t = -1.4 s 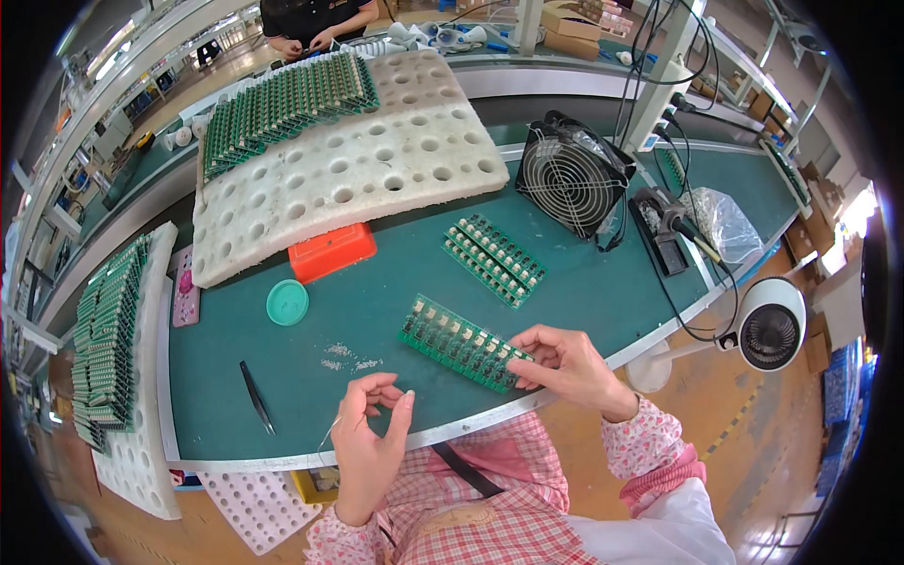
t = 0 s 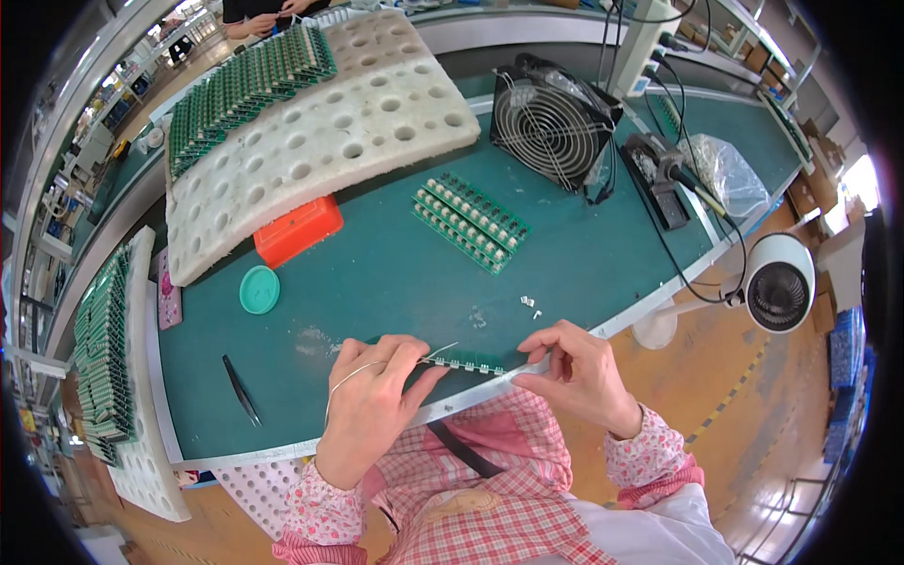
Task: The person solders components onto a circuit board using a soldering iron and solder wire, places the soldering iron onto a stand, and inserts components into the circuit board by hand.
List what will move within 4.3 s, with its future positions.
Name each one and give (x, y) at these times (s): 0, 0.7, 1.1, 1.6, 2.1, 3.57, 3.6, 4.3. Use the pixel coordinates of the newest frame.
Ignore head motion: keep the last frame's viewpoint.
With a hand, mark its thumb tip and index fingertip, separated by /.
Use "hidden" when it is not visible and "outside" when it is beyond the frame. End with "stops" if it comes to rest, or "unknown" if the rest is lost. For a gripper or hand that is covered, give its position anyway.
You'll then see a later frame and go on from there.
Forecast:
green circuit board panel: (441, 362) (423, 354) (429, 359) (432, 349) (426, 330) (423, 320) stops
thin solder wire: (369, 364) (372, 396) (394, 412) (394, 398) (387, 333) (409, 294) stops
small white component: (537, 315) (537, 315) (537, 315) (537, 315) (537, 315) (514, 326) (516, 327) hidden
left hand: (437, 371)/(422, 355) (442, 378)/(416, 367) (442, 390)/(420, 380) (449, 380)/(440, 361) (472, 339)/(453, 326) (468, 324)/(459, 308) (469, 324)/(461, 308) (474, 327)/(468, 315)
right hand: (514, 380)/(523, 350) (487, 381)/(495, 366) (490, 387)/(495, 368) (495, 378)/(499, 363) (500, 381)/(499, 360) (520, 333)/(513, 318) (519, 334)/(512, 318) (508, 315)/(509, 304)

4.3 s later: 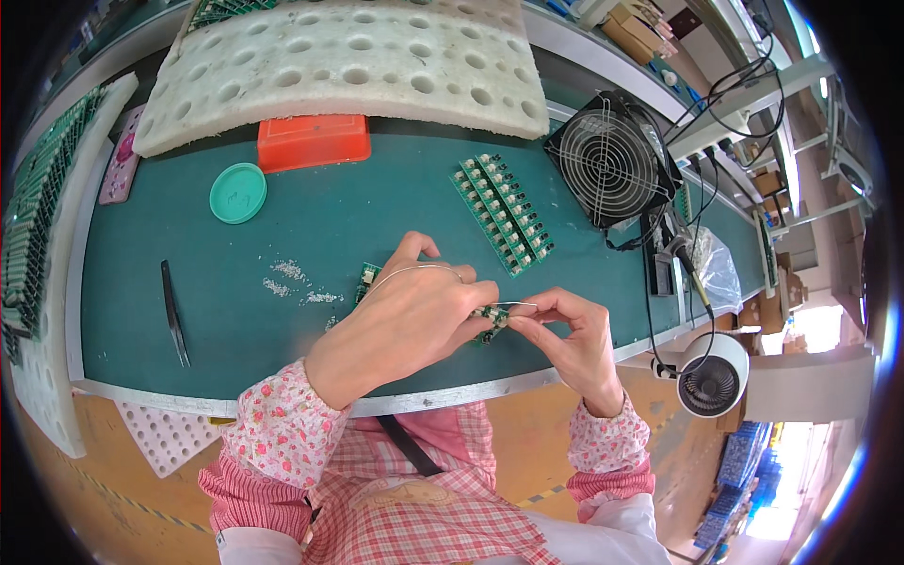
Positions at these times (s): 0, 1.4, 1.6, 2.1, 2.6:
green circuit board panel: (432, 302) (427, 312) (429, 318) (426, 321) (422, 317)
left hand: (483, 325)/(480, 310) (489, 336)/(475, 326) (482, 346)/(475, 332) (476, 343)/(474, 328) (475, 342)/(470, 326)
right hand: (513, 323)/(516, 311) (517, 327)/(517, 318) (512, 330)/(512, 330) (509, 328)/(511, 330) (506, 330)/(510, 321)

